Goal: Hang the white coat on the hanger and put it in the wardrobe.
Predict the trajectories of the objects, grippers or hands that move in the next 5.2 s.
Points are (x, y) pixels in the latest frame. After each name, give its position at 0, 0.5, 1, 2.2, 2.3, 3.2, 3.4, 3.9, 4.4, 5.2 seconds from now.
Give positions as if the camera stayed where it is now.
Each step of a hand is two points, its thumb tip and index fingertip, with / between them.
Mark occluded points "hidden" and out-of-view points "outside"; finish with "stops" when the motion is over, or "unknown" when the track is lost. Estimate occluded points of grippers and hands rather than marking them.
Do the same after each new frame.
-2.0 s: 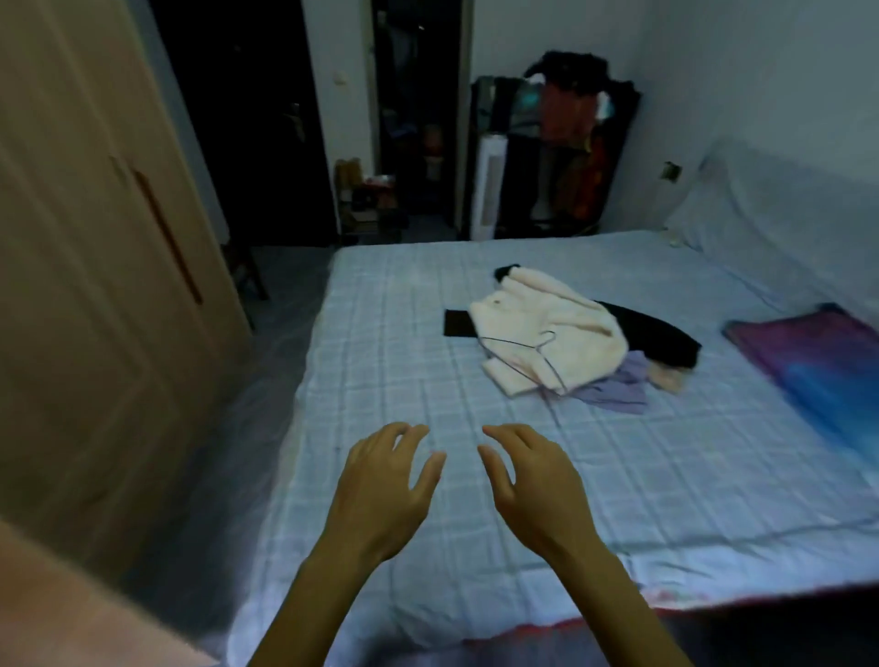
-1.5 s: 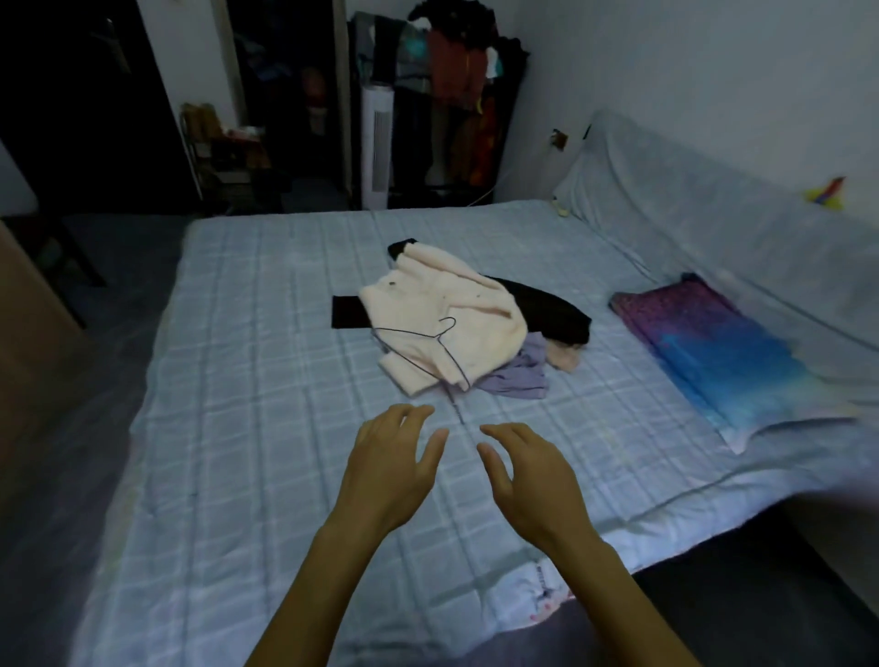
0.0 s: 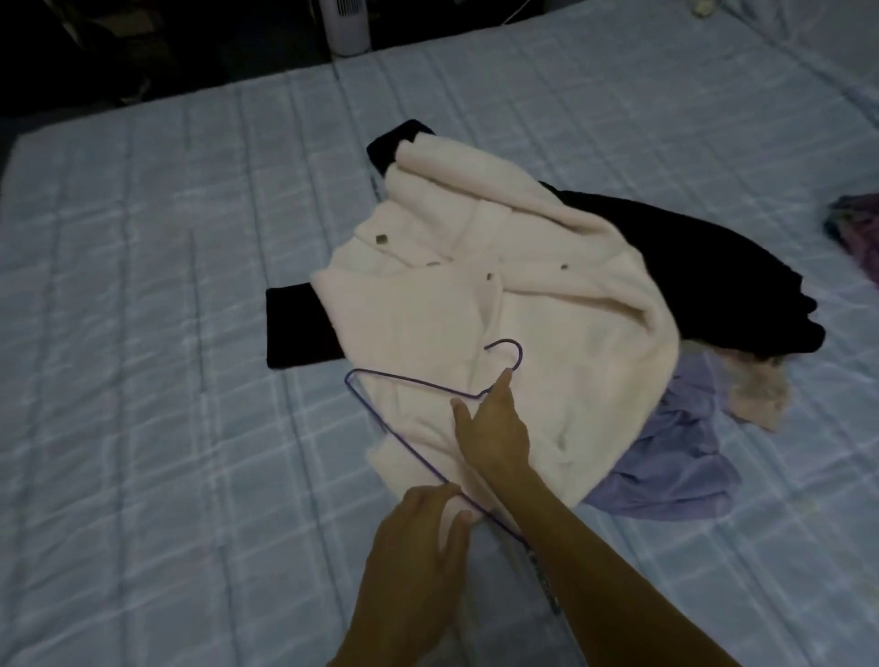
white coat: (494, 314) (497, 328) (494, 330) outside outside (503, 643) (516, 644) outside hidden hidden
purple hanger: (470, 406) (453, 434) (427, 513) outside outside outside outside outside hidden hidden
left hand: (471, 511)/(473, 485) (421, 538)/(425, 513) (433, 564)/(439, 525) outside/(667, 640) (709, 651)/(683, 606) (636, 574)/(634, 543) (655, 545)/(647, 505) (783, 591)/(703, 463) unknown
right hand: (455, 398)/(509, 370) (457, 406)/(479, 417) (430, 466)/(444, 514) outside outside outside outside outside unknown

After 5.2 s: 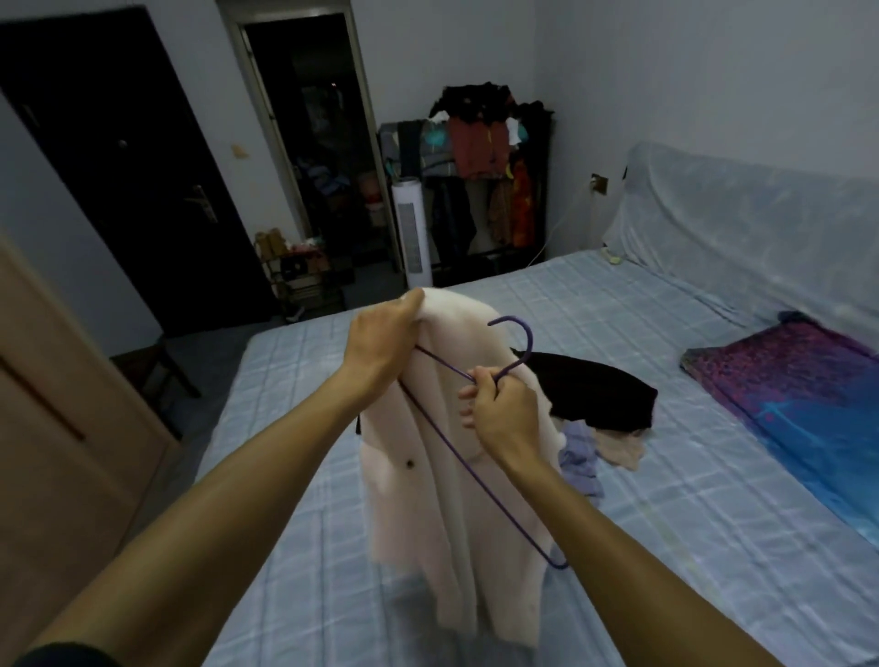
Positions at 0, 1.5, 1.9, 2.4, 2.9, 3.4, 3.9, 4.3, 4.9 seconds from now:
white coat: (453, 468) (408, 463) (388, 466) (359, 452) (393, 388) (374, 344) (368, 346) (386, 358) (375, 311)
purple hanger: (481, 396) (434, 357) (403, 353) (340, 322) (373, 317) (355, 250) (337, 216) (379, 227) (386, 218)
left hand: (408, 311)/(417, 288) (408, 367)/(384, 345) (382, 362)/(352, 347) (318, 332)/(289, 307) (354, 328)/(332, 318) (317, 253)/(306, 248) (310, 218)/(298, 207) (290, 270)/(285, 255) (347, 239)/(320, 212)
right hand: (481, 369)/(465, 388) (552, 362)/(528, 364) (507, 420)/(499, 425) (470, 391)/(468, 394) (466, 282)/(463, 261) (460, 240)/(466, 227) (406, 215)/(409, 218) (447, 225)/(448, 232) (452, 232)/(450, 227)

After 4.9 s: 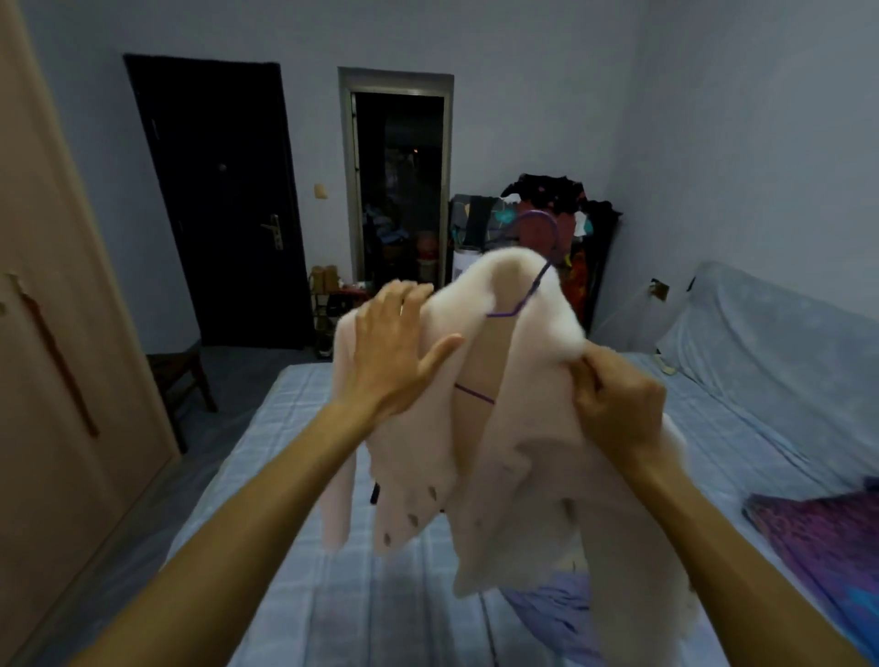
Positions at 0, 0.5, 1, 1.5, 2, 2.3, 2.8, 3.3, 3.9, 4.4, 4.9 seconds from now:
white coat: (488, 433) (491, 493) (447, 463) (440, 464) (438, 475) (409, 466) (391, 499) (425, 460) (432, 480) (313, 514) (22, 659)
purple hanger: (505, 320) (459, 354) (403, 329) (364, 326) (408, 334) (379, 344) (379, 335) (396, 309) (417, 327) (281, 316) outside
left hand: (461, 335)/(433, 297) (511, 369)/(478, 306) (442, 327)/(412, 290) (382, 323)/(371, 317) (421, 318)/(407, 317) (405, 344)/(401, 317) (398, 309)/(380, 294) (420, 285)/(391, 259) (366, 340)/(362, 326) (202, 343)/(203, 321) outside
right hand: (577, 352)/(571, 343) (524, 353)/(518, 348) (561, 384)/(569, 394) (587, 362)/(588, 328) (593, 361)/(598, 326) (525, 369)/(515, 345) (523, 359)/(515, 346) (521, 335)/(522, 340) (529, 338)/(516, 341) (398, 332)/(407, 348) (111, 371)/(149, 388)

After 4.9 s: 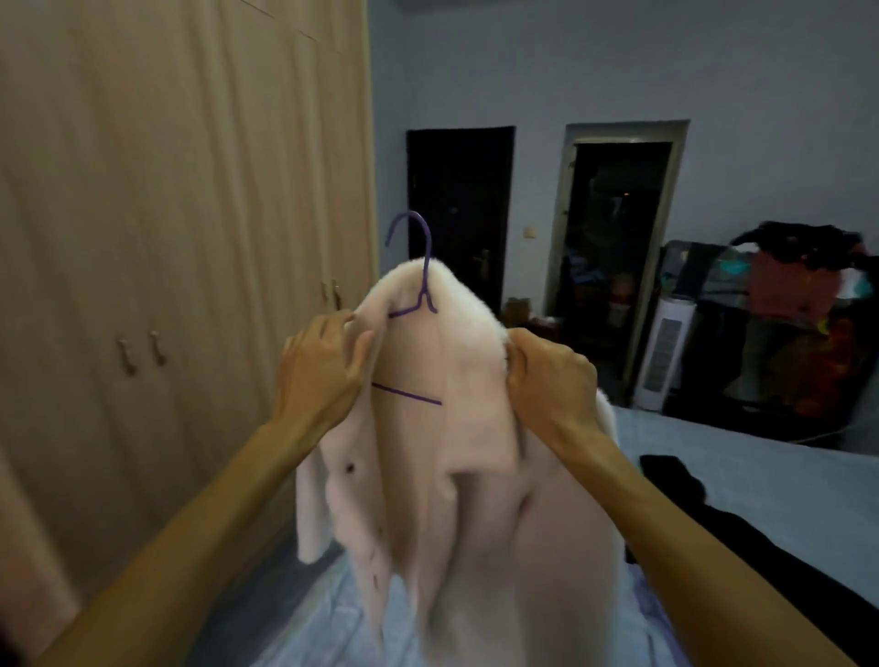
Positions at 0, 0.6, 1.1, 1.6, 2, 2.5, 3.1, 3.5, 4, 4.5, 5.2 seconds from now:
white coat: (446, 468) (146, 562) outside outside outside outside outside outside outside outside outside
purple hanger: (422, 319) outside hidden hidden hidden outside outside outside outside outside outside
left hand: (367, 334)/(355, 324) outside unknown
right hand: (511, 338)/(509, 353) (203, 346)/(200, 338) outside outside outside outside outside outside outside outside outside

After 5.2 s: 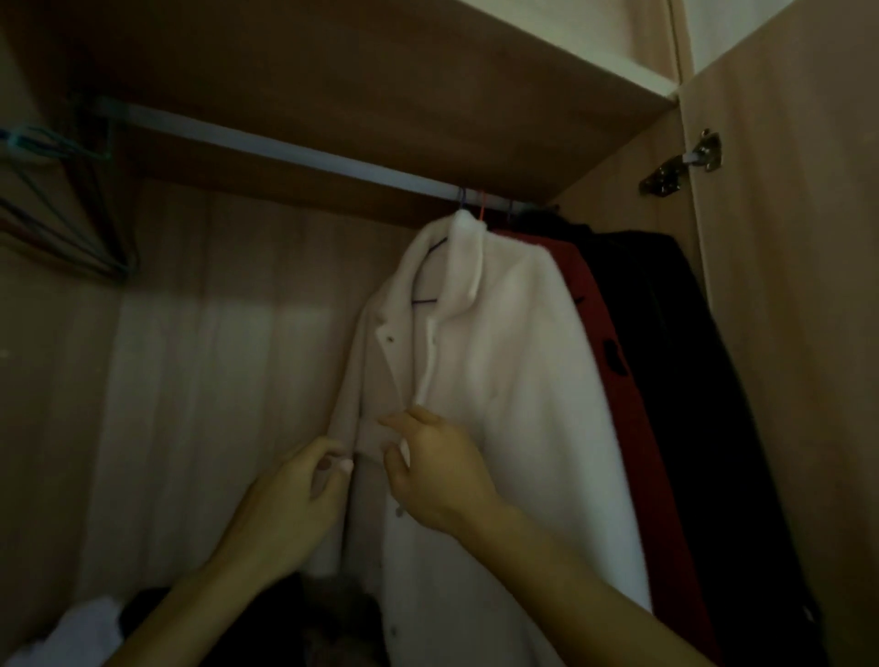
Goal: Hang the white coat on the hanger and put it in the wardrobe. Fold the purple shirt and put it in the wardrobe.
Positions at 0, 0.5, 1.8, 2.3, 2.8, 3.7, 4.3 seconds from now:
left hand: (345, 458)/(351, 448) outside unknown
right hand: (389, 440)/(380, 414) outside unknown

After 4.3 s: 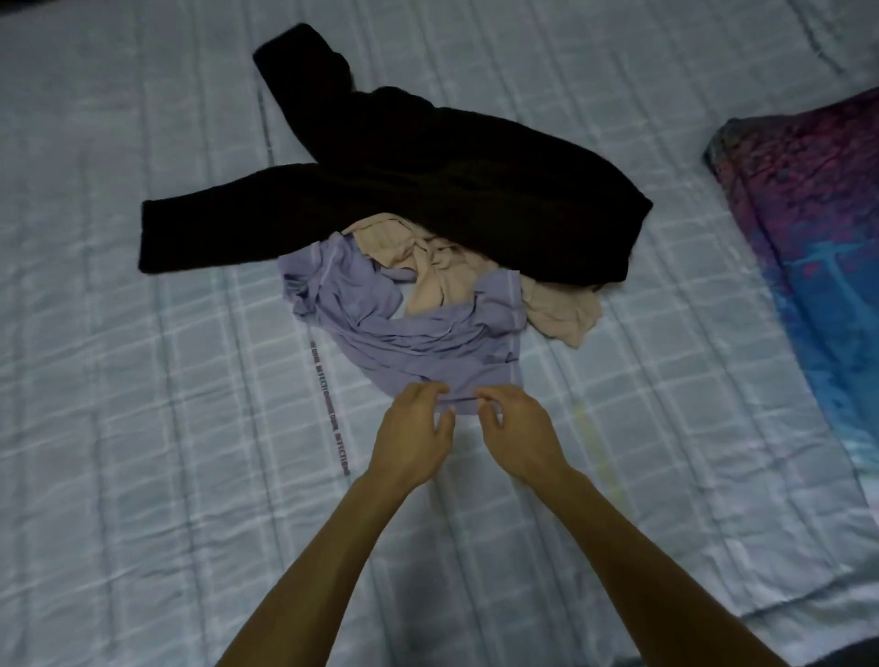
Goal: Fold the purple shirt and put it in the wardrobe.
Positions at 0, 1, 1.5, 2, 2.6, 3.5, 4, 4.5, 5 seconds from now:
purple shirt: (412, 341) (408, 318) (328, 418) (212, 490) (110, 372) (95, 173) (317, 558) (401, 464) (401, 464)
left hand: (448, 407)/(445, 385) (431, 357)/(426, 373) (149, 346)/(150, 351) unknown
right hand: (484, 404)/(477, 395) (425, 369)/(444, 337) (307, 328)/(279, 345) (365, 398)/(408, 379) unknown

